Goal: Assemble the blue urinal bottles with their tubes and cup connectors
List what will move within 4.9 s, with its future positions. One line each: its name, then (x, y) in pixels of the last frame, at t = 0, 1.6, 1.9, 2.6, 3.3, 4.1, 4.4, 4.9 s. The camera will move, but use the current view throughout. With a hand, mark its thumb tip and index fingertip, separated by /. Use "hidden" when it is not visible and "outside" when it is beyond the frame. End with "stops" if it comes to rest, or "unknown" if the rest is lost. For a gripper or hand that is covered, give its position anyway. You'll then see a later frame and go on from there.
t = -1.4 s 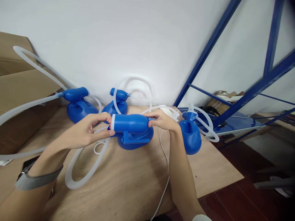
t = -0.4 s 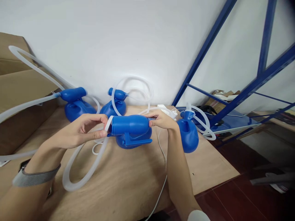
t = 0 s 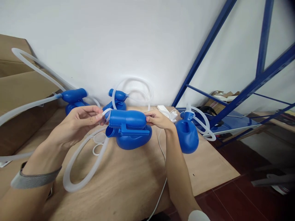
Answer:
blue cup connector with handle: (128, 120) (110, 103) (90, 102) (64, 110) (69, 102) (74, 103) (83, 100) (90, 111)
large white ring: (106, 113) (79, 165) stops
long translucent corrugated tube: (67, 180) (63, 180) (63, 184) (63, 188) (66, 190) (65, 190) (57, 190) (51, 185)
left hand: (106, 116)/(103, 117) (106, 132)/(106, 131) unknown
right hand: (144, 119)/(144, 125) (131, 114)/(125, 107) (118, 116)/(113, 106) (113, 124)/(113, 112) (117, 115)/(117, 122) (116, 118)/(112, 110) (122, 113)/(119, 107) (121, 117)/(119, 107)

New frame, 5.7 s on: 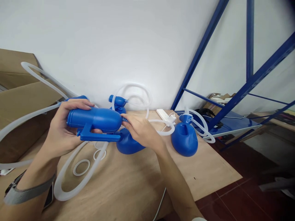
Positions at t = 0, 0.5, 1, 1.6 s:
blue cup connector with handle: (95, 120) (92, 122) (89, 121) (89, 120)
left hand: (103, 131)/(88, 111) (99, 132)/(86, 109) (98, 133)/(79, 110) (100, 130)/(79, 109)
right hand: (122, 122)/(117, 115) (118, 127)/(117, 120) (115, 126)/(127, 127) (115, 125)/(127, 128)

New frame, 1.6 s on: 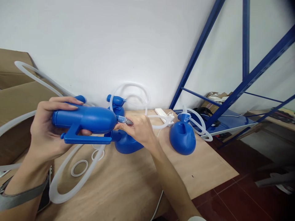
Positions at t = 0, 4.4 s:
blue cup connector with handle: (85, 120) (57, 155)
long translucent corrugated tube: (54, 192) (57, 197)
left hand: (97, 130)/(75, 109) (71, 130)/(68, 126)
right hand: (113, 125)/(125, 127) (127, 129)/(121, 122)

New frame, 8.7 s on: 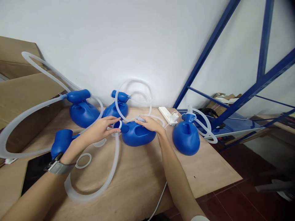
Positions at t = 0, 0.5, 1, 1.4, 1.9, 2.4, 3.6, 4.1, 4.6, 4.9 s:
blue cup connector with handle: (61, 142) (61, 142) (61, 142) (61, 142) (61, 142) (72, 147) (144, 119) (144, 117) (148, 120) (148, 121)
large white ring: (83, 161) (83, 161) (83, 161) (83, 161) (90, 158) hidden (135, 108) hidden hidden hidden
long translucent corrugated tube: (69, 190) (69, 194) (75, 193) (67, 190) (69, 191) (69, 191) (88, 196) stops
left hand: (122, 129)/(122, 119) (130, 121)/(129, 126) (129, 117)/(130, 125) (105, 122)/(103, 126) (86, 159)/(95, 154) (79, 131)/(75, 135) (119, 99)/(132, 105) (126, 106)/(130, 94) (135, 114)/(136, 107) (134, 111)/(134, 111)

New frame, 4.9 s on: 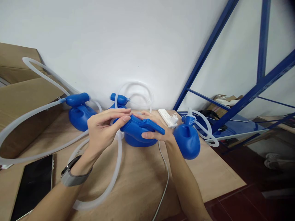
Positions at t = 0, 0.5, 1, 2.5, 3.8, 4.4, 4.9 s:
blue cup connector with handle: (138, 128) (137, 131) (145, 132) (110, 130) (101, 116) (99, 117) (98, 114)
large white ring: (122, 120) (123, 127) hidden hidden hidden hidden (82, 108)
long translucent corrugated tube: (78, 204) (78, 204) (78, 204) (68, 203) (69, 202) (69, 202) (65, 202)
left hand: (130, 115)/(130, 115) (116, 115)/(142, 110) unknown
right hand: (140, 137)/(129, 115) (138, 142)/(127, 120) (141, 136)/(128, 120) (152, 130)/(148, 123) (134, 127)/(131, 126) (131, 125)/(132, 122) (138, 123)/(135, 120)

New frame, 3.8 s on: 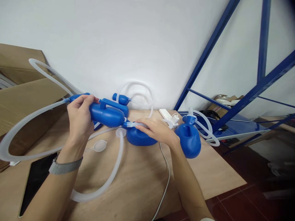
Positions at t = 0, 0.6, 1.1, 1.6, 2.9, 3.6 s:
blue cup connector with handle: (107, 114) (108, 115) (115, 114) (118, 119) (108, 108) (110, 111)
large white ring: hidden hidden (92, 108) (92, 116) (82, 107) (84, 107)
long translucent corrugated tube: (76, 196) (76, 196) (74, 195) (80, 196) (76, 189) (75, 191)
left hand: (95, 96)/(96, 101) (81, 89)/(93, 105) (109, 96)/(105, 104) (119, 110)/(111, 111) (103, 97)/(94, 104) (106, 101)/(99, 104)
right hand: (136, 126)/(134, 125) (134, 124)/(134, 122) (141, 122)/(137, 120) (141, 123)/(138, 121) (142, 114)/(133, 121) (136, 118)/(134, 126)

